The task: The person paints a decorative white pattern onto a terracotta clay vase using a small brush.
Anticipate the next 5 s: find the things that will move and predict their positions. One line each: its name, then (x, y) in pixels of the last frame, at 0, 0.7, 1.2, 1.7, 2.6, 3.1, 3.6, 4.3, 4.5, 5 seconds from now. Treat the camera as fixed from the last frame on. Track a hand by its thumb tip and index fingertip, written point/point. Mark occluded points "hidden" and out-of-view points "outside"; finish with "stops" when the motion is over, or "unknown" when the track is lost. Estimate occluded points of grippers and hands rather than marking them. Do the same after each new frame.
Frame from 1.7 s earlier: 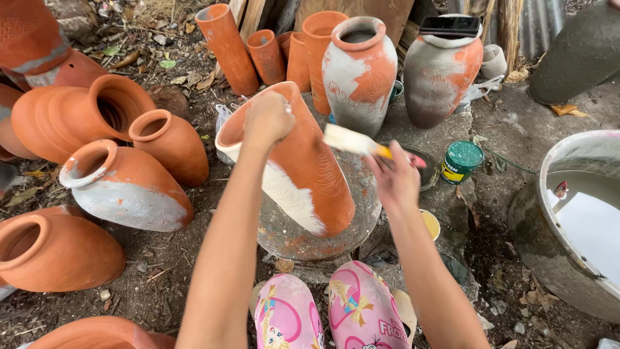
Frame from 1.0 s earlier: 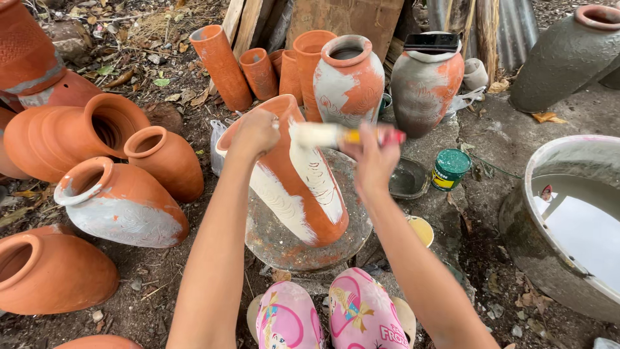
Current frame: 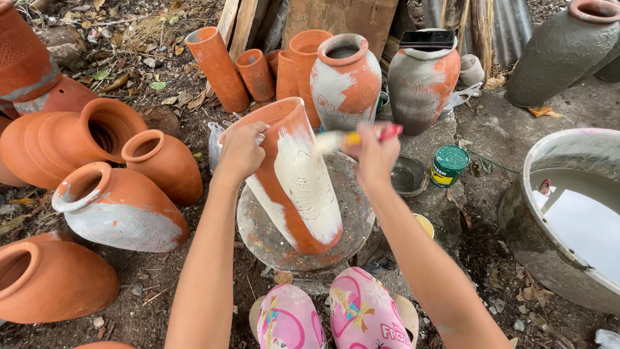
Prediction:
tall cylindrical vase with carved leaf pattern: (293, 181) (294, 183) (294, 178) (297, 182) (277, 185) (278, 187) (287, 179) (297, 181) stops
paintbrush with yellow and red handle: (354, 139) (354, 107) (334, 178) (363, 145) (334, 131) (323, 135) (304, 254) (332, 162) (330, 226) (341, 214)
left hand: (251, 146)/(265, 129) (257, 142)/(271, 130) (269, 134)/(279, 122) (259, 132)/(269, 122) (226, 140)/(236, 133) (225, 145)/(236, 139) (248, 128)/(259, 117) (273, 126)/(283, 117) stops
right hand: (365, 134)/(372, 137) (370, 111)/(375, 115) (338, 193)/(340, 189) (368, 147)/(373, 146) (340, 133)/(347, 129) (332, 139)/(342, 134) (315, 263)/(302, 255) (333, 178)/(333, 173) (336, 233)/(331, 230) (334, 222)/(334, 214)

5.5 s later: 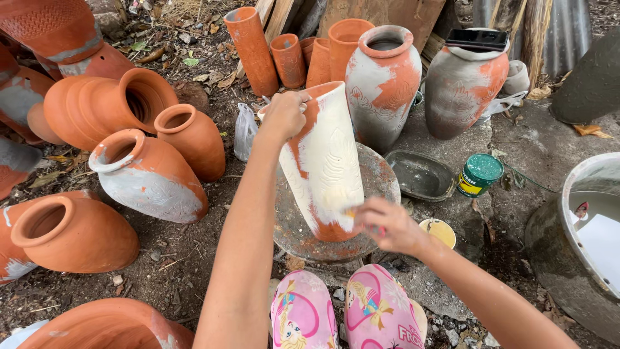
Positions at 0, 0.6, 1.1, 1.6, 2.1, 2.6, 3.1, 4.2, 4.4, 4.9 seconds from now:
tall cylindrical vase with carved leaf pattern: (321, 165) (317, 166) (312, 167) (309, 164) (306, 161) (309, 162) (289, 168) (295, 157) (296, 157) (326, 153)
paintbrush with yellow and red handle: (356, 215) (359, 241) (361, 199) (357, 167) (359, 205) (374, 184) (363, 229) (380, 202) (372, 199) (440, 231)
left hand: (295, 113)/(311, 100) (281, 119)/(295, 104) (271, 117)/(287, 103) (262, 114)/(277, 104) (260, 113)/(275, 104) (261, 113)/(275, 103) (235, 125)/(246, 118) (240, 115)/(251, 107) (245, 111)/(253, 104) (313, 133)/(314, 124)
right hand: (360, 226)/(358, 222) (367, 246)/(357, 244) (366, 195)/(367, 186) (367, 171)/(372, 161) (367, 217)/(370, 211) (378, 191)/(381, 184) (367, 230)/(369, 225) (392, 195)/(393, 194) (384, 195)/(389, 193) (438, 227)/(443, 228)

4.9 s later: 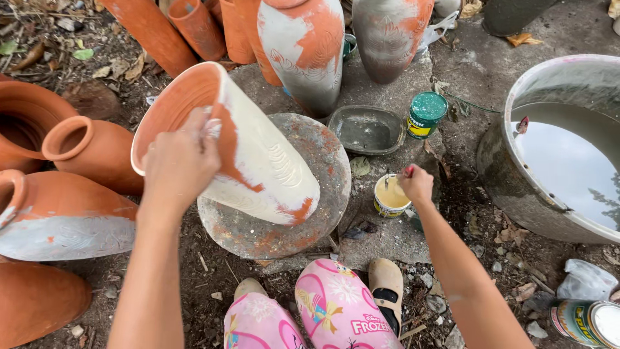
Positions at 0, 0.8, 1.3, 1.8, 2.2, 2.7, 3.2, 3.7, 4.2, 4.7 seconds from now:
tall cylindrical vase with carved leaf pattern: (237, 150) (243, 160) (225, 163) (202, 169) (201, 174) (195, 171) (193, 167) (200, 166) (197, 169) (196, 174)
paintbrush with yellow and red handle: (401, 177) (431, 190) (424, 192) (308, 161) (250, 108) (253, 131) (268, 135) (289, 138) (303, 154) (322, 184)
left hand: (208, 132)/(209, 119) (306, 156)/(295, 161) (253, 117)/(246, 111) (154, 103)/(161, 116) (164, 108)/(169, 117) (150, 107)/(155, 120) (145, 128)/(143, 115) (138, 130)/(146, 117) (130, 142)/(139, 123) (105, 157)/(113, 137)
right hand: (398, 174)/(404, 174) (439, 179)/(446, 187) (439, 189)/(433, 192) (316, 150)/(321, 148) (266, 111)/(279, 109) (265, 134)/(278, 129) (269, 136)/(280, 133) (294, 130)/(307, 127) (306, 142)/(318, 140) (322, 171)/(330, 166)

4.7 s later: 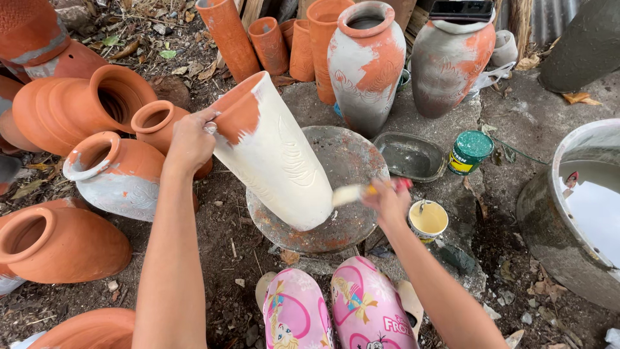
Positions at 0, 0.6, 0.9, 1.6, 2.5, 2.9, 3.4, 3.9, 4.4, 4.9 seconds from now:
tall cylindrical vase with carved leaf pattern: (271, 155) (277, 150) (280, 140) (285, 140) (288, 139) (294, 140) (299, 146) (307, 147) (301, 147) (291, 144)
paintbrush with yellow and red handle: (370, 190) (371, 188) (335, 214) (354, 206) (348, 226) (325, 175) (329, 135) (348, 111) (348, 144) (315, 135)
left hand: (212, 125)/(221, 111) (222, 122)/(230, 106) (252, 92)/(252, 88) (261, 80)/(257, 78) (250, 107)/(260, 89) (266, 103)/(277, 89) (265, 108)/(278, 93) (270, 108)/(287, 98) (261, 109)/(278, 98) (252, 102)/(266, 95)
right hand: (372, 178)/(380, 176) (374, 186)/(379, 185) (343, 223)/(341, 220) (360, 216)/(363, 213) (356, 232)/(346, 229) (334, 189)/(327, 187) (342, 160)/(334, 154) (352, 140)/(349, 134) (354, 155)/(359, 149) (324, 135)/(328, 133)

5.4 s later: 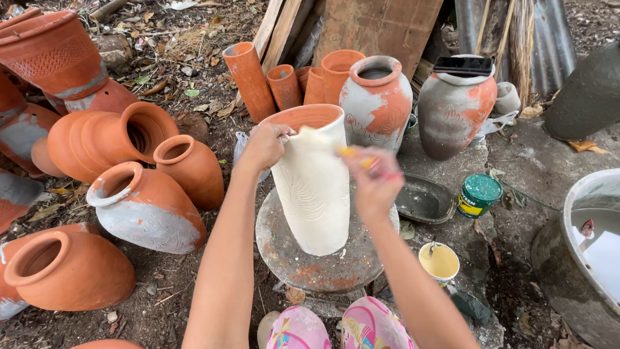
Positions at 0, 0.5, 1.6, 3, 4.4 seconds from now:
tall cylindrical vase with carved leaf pattern: (310, 181) (309, 180) (300, 180) (337, 176) (303, 178)
paintbrush with yellow and red handle: (349, 153) (352, 164) (374, 175) (444, 266) (431, 232)
left hand: (280, 142)/(291, 136) (276, 140)/(285, 136) (257, 147)/(264, 139) (334, 169)/(349, 157) (270, 151)/(278, 141)
right hand: (350, 161)/(357, 156) (354, 169)/(359, 166) (368, 180)/(373, 177) (441, 267)/(443, 265) (450, 228)/(443, 231)

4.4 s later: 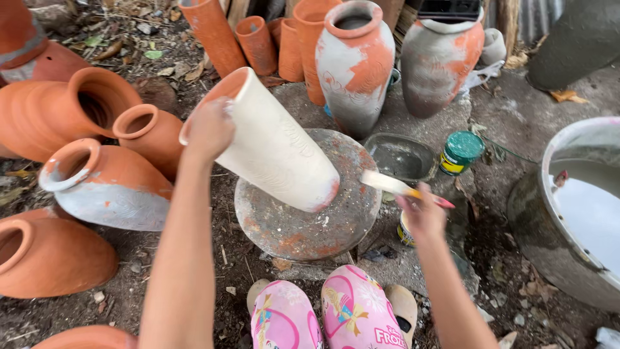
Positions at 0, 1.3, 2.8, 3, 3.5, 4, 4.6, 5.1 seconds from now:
tall cylindrical vase with carved leaf pattern: (266, 145) (259, 152) (266, 144) (265, 141) (266, 141) (266, 139) (264, 139) (248, 149)
paintbrush with yellow and red handle: (409, 191) (339, 205) (360, 164) (330, 219) (324, 222) (335, 209) (356, 185) (341, 206)
left hand: (224, 117)/(232, 104) (229, 103)/(227, 92) (225, 92)/(225, 83) (232, 80)/(229, 81) (235, 77)/(232, 80) (228, 80)/(226, 77) (213, 86)/(219, 77) (178, 118)/(190, 107)
right hand: (428, 186)/(422, 189) (342, 216)/(340, 210) (360, 171)/(364, 163) (335, 231)/(326, 227) (329, 233)/(322, 228) (341, 219)/(338, 216) (360, 187)/(363, 182) (345, 213)/(348, 202)

